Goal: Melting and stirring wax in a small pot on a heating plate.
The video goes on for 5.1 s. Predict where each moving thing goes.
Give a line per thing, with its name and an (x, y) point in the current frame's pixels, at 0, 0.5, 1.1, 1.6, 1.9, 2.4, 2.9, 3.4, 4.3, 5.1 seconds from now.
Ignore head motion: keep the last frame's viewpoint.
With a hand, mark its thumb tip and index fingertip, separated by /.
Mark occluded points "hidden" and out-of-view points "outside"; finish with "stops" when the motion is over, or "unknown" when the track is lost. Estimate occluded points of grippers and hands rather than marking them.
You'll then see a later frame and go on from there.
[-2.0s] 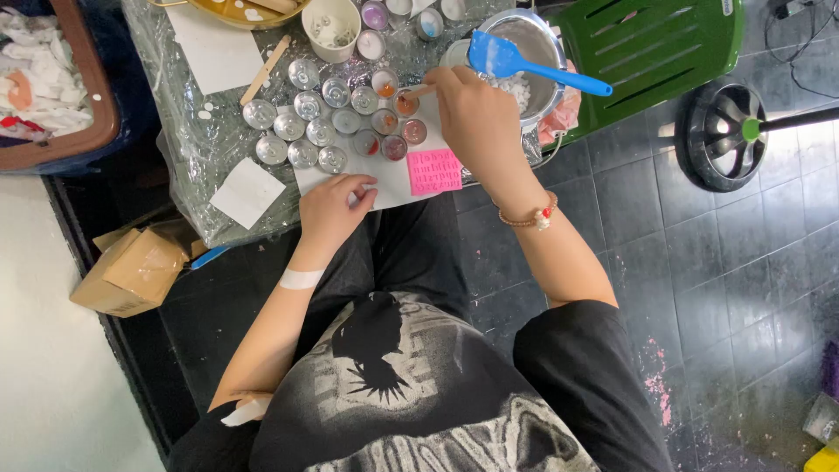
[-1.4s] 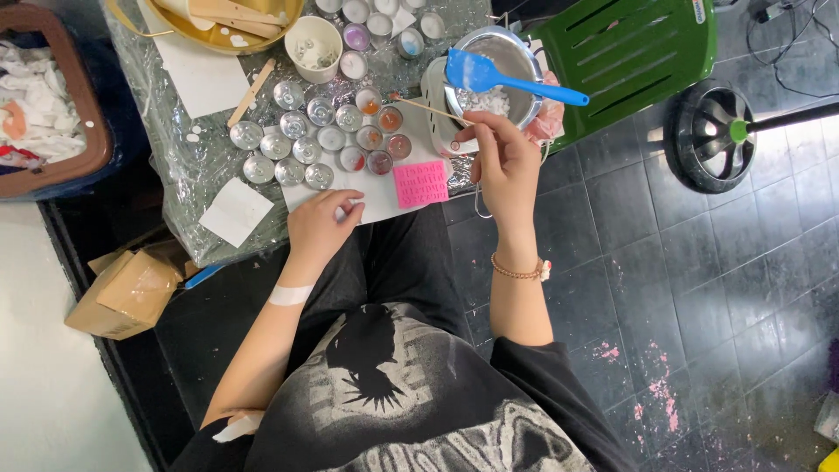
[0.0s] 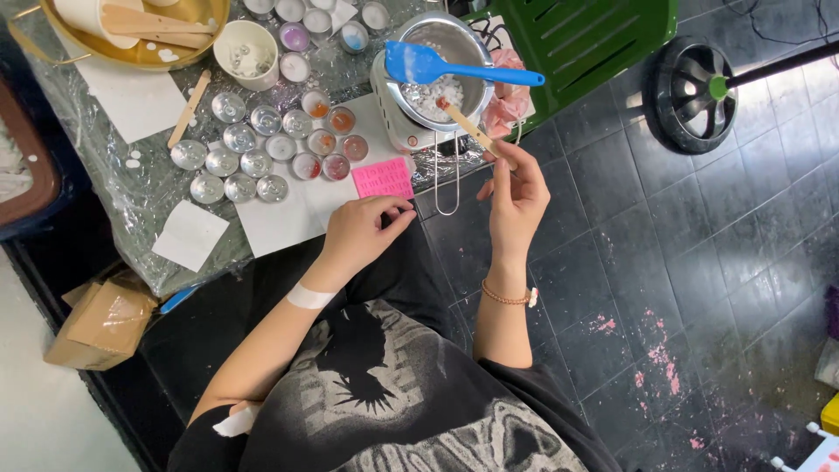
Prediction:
wooden craft stick with red-stained tip: (468, 127) (365, 187) (361, 194) (364, 197) (365, 197) (367, 200) (366, 198) (366, 198) (372, 194) (377, 188)
left hand: (410, 218)/(407, 209) (318, 215)/(310, 211) (324, 214)/(313, 211) (323, 214)/(312, 211) (323, 214)/(312, 213) (322, 212)/(312, 213) (329, 197)/(320, 200) (332, 191)/(325, 192) stops
right hand: (501, 158)/(500, 144) (382, 218)/(387, 216) (376, 219)/(381, 218) (384, 222)/(385, 218) (385, 222)/(388, 219) (389, 222)/(391, 219) (389, 221)/(390, 217) (389, 223)/(391, 217) (394, 214)/(398, 208) (398, 206)/(401, 203)

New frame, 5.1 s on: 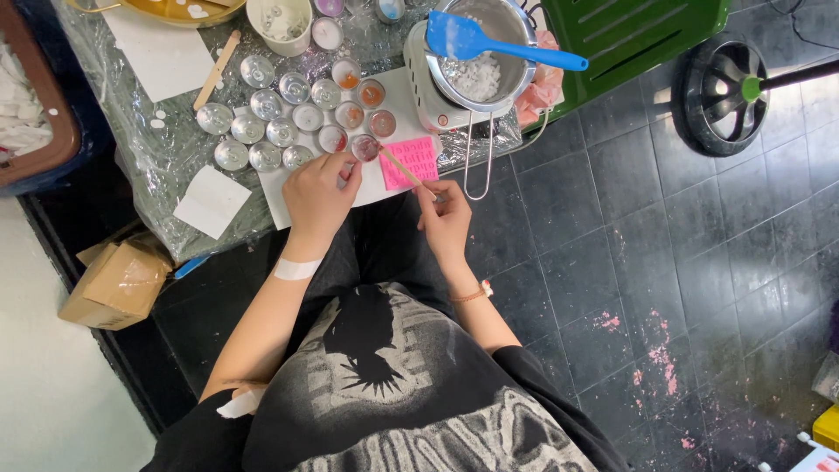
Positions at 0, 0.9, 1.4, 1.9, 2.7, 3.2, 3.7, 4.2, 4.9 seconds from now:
wooden craft stick with red-stained tip: (402, 168) (412, 169) (344, 143) (207, 31) (121, 32) (187, 47) (165, 39) stops
empty aluminium tealight cup: (214, 118) (214, 118) (214, 118) (214, 118) (214, 118) (214, 118) (159, 118) (217, 107) (211, 102)
left hand: (357, 165)/(351, 163) (356, 168)/(349, 170) (354, 170)/(352, 164) (210, 63)/(203, 65) (129, 57)/(125, 54) (167, 55)/(163, 53) (188, 132)/(164, 97) (229, 120)/(218, 90) (281, 149)/(276, 138)
right hand: (422, 188)/(425, 186) (431, 189)/(431, 187) (369, 181)/(370, 176) (370, 187)/(369, 183) (362, 200)/(361, 196) (358, 201)/(358, 200) (350, 197)/(350, 194) (303, 158)/(303, 142) (308, 168)/(311, 160)

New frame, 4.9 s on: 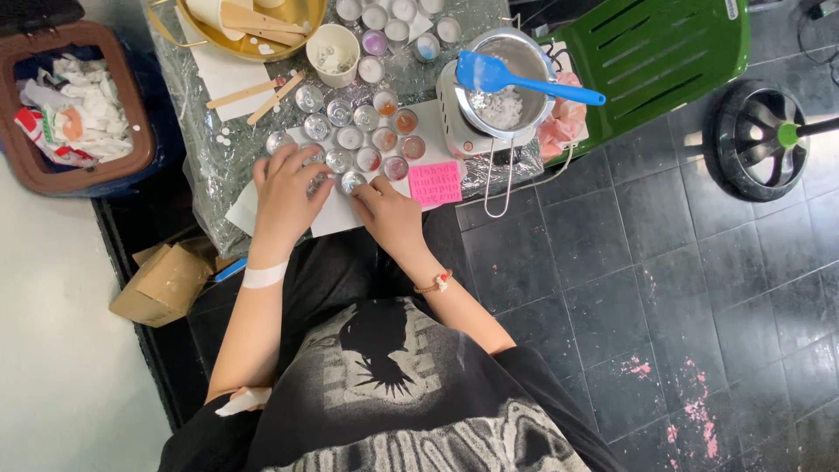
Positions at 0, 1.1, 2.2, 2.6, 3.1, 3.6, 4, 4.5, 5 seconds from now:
blue silicone spatula: (523, 83) (546, 83) (563, 98) (563, 82) (568, 82) (550, 51) (571, 62) (549, 68) (584, 72)
left hand: (332, 184)/(328, 174) (500, 185)/(511, 198) (463, 156)/(486, 191) (458, 153)/(471, 185) (457, 150)/(471, 185) stops
right hand: (354, 200)/(357, 194) (620, 87)/(593, 83) (597, 83)/(589, 88) (605, 72)/(593, 79) (630, 57)/(615, 66) (574, 18)/(567, 27) (615, 29)/(603, 40) (579, 52)/(569, 60) (617, 37)/(605, 48)

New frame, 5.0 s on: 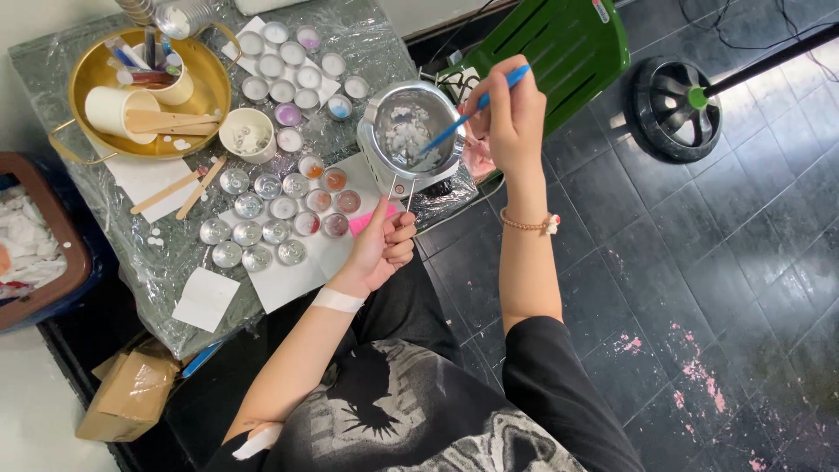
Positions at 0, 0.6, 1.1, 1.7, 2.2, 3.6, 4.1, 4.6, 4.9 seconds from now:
blue silicone spatula: (468, 113) (447, 128) (450, 114) (450, 114) (444, 117) (434, 135) (430, 130) (458, 136) (447, 133)
left hand: (383, 197)/(402, 224) (384, 195)/(403, 225) (387, 195)/(406, 226) (386, 196)/(403, 226) (384, 196)/(403, 226) (382, 198)/(404, 225) (379, 202)/(390, 205) (391, 207)/(373, 180) (384, 199)/(369, 174)
right hand: (491, 75)/(485, 85) (472, 99)/(466, 104) (490, 93)/(485, 98) (495, 88)/(486, 93) (453, 73)/(452, 79) (449, 91)/(449, 101) (440, 116)/(439, 119) (474, 112)/(470, 121) (463, 116)/(460, 116)

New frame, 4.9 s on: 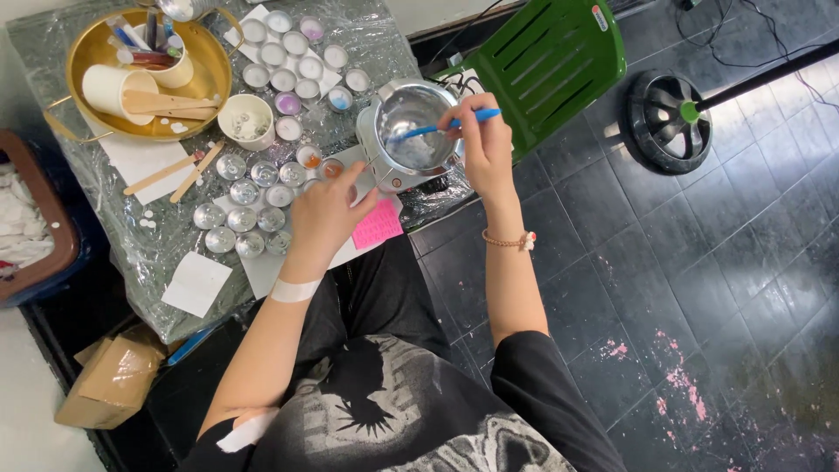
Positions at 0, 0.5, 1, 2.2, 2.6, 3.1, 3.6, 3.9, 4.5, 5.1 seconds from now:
blue silicone spatula: (442, 126) (446, 120) (462, 144) (449, 134) (444, 136) (440, 136) (463, 132) (448, 122) (438, 130) (440, 118)
left hand: (374, 190)/(360, 163) (363, 185)/(353, 158) (364, 201)/(355, 171) (369, 206)/(354, 174) stops
right hand: (459, 109)/(456, 109) (477, 95)/(464, 105) (513, 117)/(495, 127) (466, 124)/(458, 126) (469, 116)/(462, 121) (448, 108)/(447, 113) (490, 109)/(478, 116) (475, 97)/(462, 106) (476, 89)/(459, 102) (458, 78)/(449, 88)

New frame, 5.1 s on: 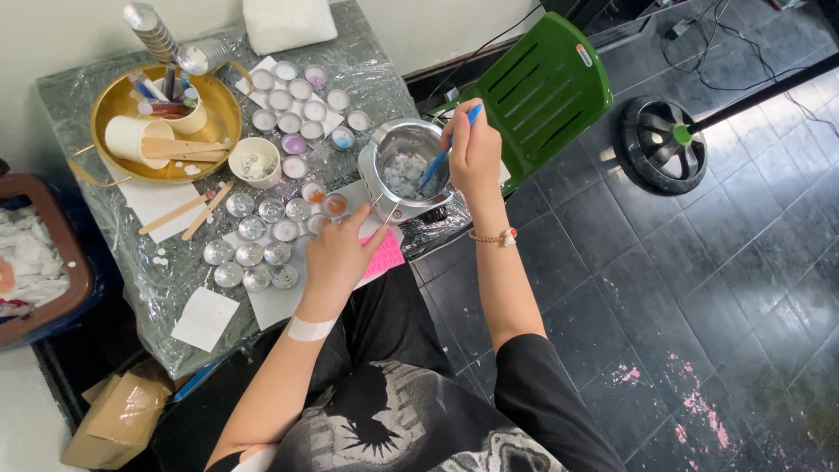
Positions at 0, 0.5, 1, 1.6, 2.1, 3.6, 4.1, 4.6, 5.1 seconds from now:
blue silicone spatula: (447, 148) (440, 147) (441, 144) (432, 136) (428, 164) (441, 134) (448, 155) (444, 137) (456, 151)
left hand: (384, 231)/(366, 206) (384, 229)/(366, 205) (382, 229)/(364, 205) (381, 228)/(363, 203) (380, 227)/(362, 202) (395, 219)/(369, 213) (394, 219)/(366, 221) stops
right hand: (462, 112)/(454, 121) (458, 120)/(448, 129) (460, 115)/(448, 123) (426, 111)/(435, 113) (436, 136)/(436, 144) (465, 112)/(458, 121) (464, 125)/(455, 139) (471, 111)/(462, 121) (476, 123)/(463, 136)

